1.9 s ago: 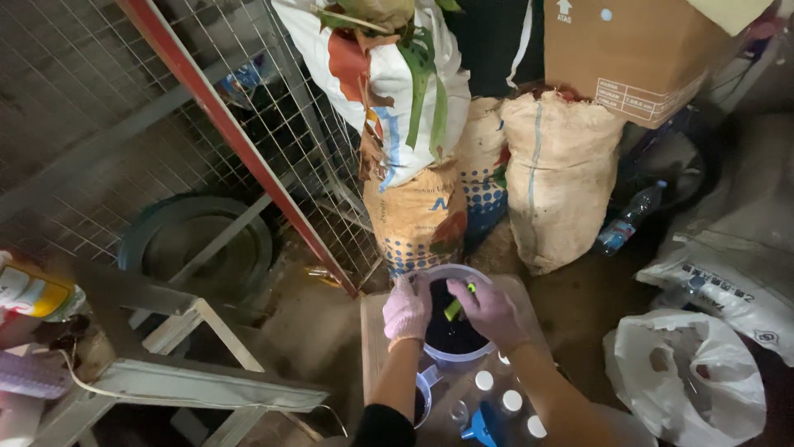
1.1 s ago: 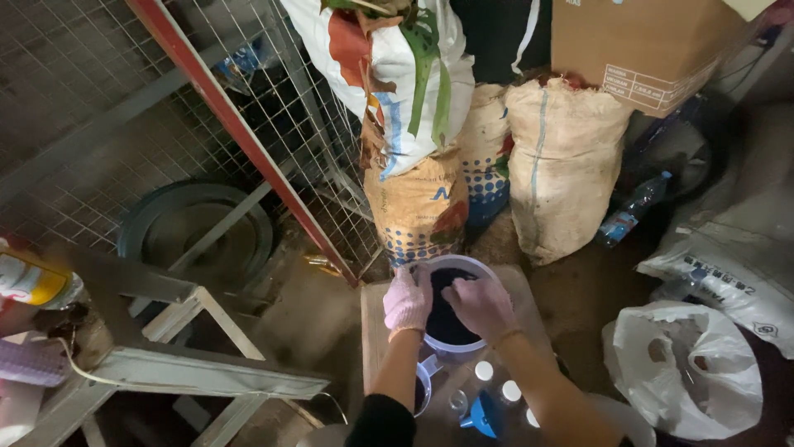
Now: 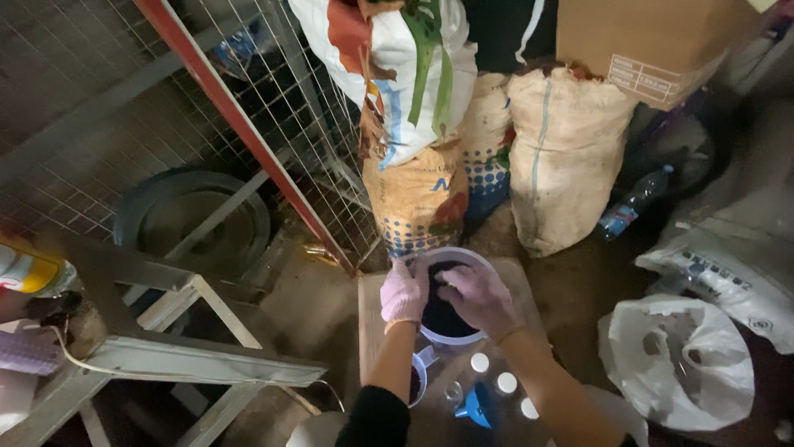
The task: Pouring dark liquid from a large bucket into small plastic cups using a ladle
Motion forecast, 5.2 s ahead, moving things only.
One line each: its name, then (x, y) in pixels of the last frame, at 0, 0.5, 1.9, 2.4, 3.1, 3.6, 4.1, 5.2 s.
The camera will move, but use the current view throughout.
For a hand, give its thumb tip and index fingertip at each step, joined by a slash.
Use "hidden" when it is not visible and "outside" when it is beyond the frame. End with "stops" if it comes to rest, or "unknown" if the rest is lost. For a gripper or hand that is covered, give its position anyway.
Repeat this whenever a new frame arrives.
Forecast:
right hand: (440, 288)/(441, 279) (444, 284)/(448, 277) (443, 279)/(449, 272) (434, 303)/(437, 295) (443, 287)/(451, 283) (432, 301)/(444, 296) (437, 291)/(445, 289) (432, 300)/(436, 300)

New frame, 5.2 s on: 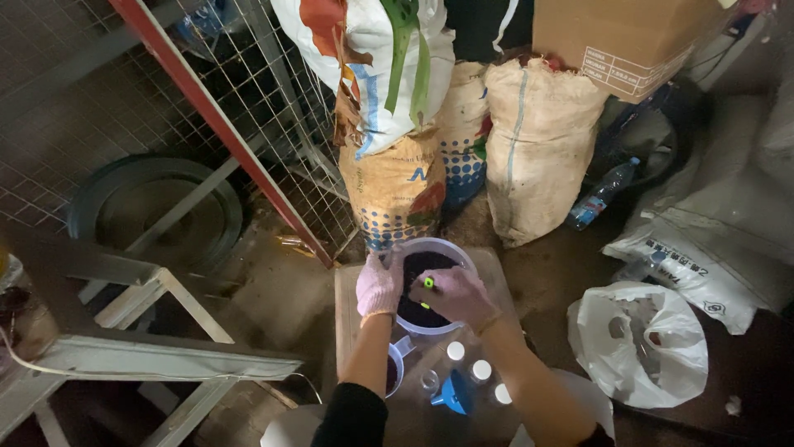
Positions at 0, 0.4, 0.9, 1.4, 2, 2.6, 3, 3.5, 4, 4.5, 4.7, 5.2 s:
green-handled ladle: (427, 293) (427, 281) (432, 279) (427, 281) (430, 276) (430, 282) (431, 288) (434, 280) stops
right hand: (409, 291)/(413, 291) (416, 281)/(421, 282) (415, 276)/(419, 269) (416, 285)/(425, 282) (417, 275)/(425, 265) (432, 256)/(435, 248) (420, 261)/(428, 259) (417, 268)/(424, 262) (415, 279)/(424, 277) (414, 268)/(414, 262) (417, 269)/(419, 263) (414, 272)/(426, 276)

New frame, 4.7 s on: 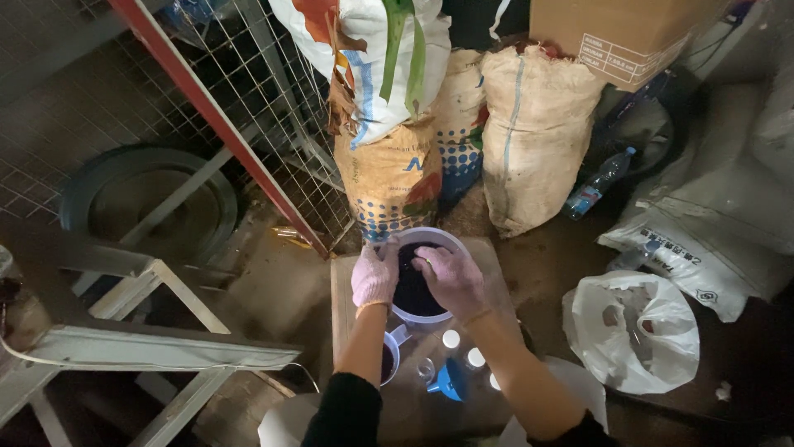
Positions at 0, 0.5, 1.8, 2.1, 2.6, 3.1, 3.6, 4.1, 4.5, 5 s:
right hand: (414, 258)/(416, 253) (411, 261)/(423, 265) (416, 268)/(417, 270) (418, 265)/(429, 268) (415, 274)/(422, 273) (414, 266)/(421, 262) (413, 273)/(426, 271) (412, 260)/(417, 253) (415, 269)/(427, 267) (415, 266)/(419, 258)

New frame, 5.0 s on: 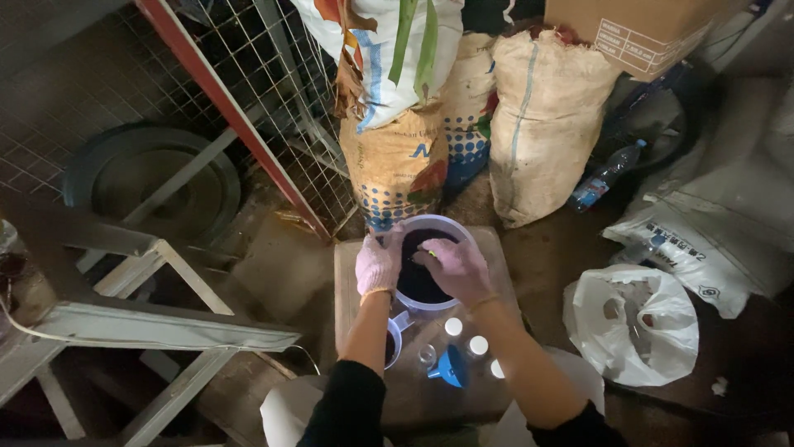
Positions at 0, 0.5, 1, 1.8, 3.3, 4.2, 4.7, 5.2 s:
right hand: (419, 253)/(423, 244) (421, 255)/(428, 248) (417, 251)/(419, 243) (411, 262)/(418, 258) (417, 251)/(425, 244) (419, 251)/(428, 248) (417, 262)/(428, 260) (430, 230)/(435, 228)

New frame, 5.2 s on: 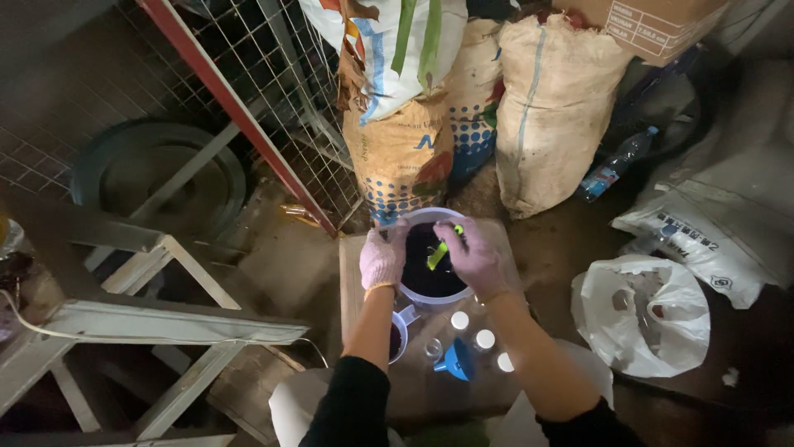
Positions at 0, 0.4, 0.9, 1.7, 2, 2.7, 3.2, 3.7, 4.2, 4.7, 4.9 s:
right hand: (435, 224)/(440, 223) (423, 236)/(431, 235) (421, 238)/(425, 234) (421, 246)/(427, 236) (420, 249)/(424, 239) (421, 252)/(427, 248) (422, 257)/(429, 260) (429, 244)/(435, 241) (420, 246)/(427, 247) (424, 242)/(435, 241) (419, 241)/(425, 239)

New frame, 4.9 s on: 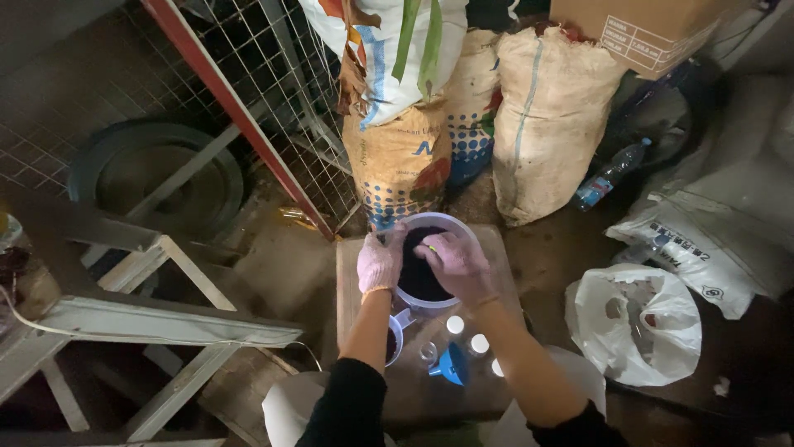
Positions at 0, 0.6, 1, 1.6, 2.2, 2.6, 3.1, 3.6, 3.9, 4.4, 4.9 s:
green-handled ladle: (431, 251) (434, 261) (429, 254) (429, 251) (433, 261) (436, 255) (434, 253) (446, 244) (437, 250) (438, 263) (438, 276)
left hand: (402, 225)/(386, 244) (404, 225)/(388, 243) (405, 226)/(390, 242) (404, 224)/(390, 242) (404, 224)/(389, 242) (405, 224)/(388, 243) (404, 224)/(389, 243) (402, 225)/(387, 244) (403, 226)/(386, 246) (394, 241)/(388, 255) (395, 250)/(386, 263)
right hand: (417, 246)/(424, 244) (417, 249)/(422, 251) (414, 261)/(422, 246) (419, 248)/(427, 243) (419, 231)/(427, 232) (416, 245)/(422, 232) (420, 258)/(426, 241) (427, 239)/(430, 233) (419, 244)/(424, 239) (423, 246)/(435, 247) (445, 244)/(455, 249)

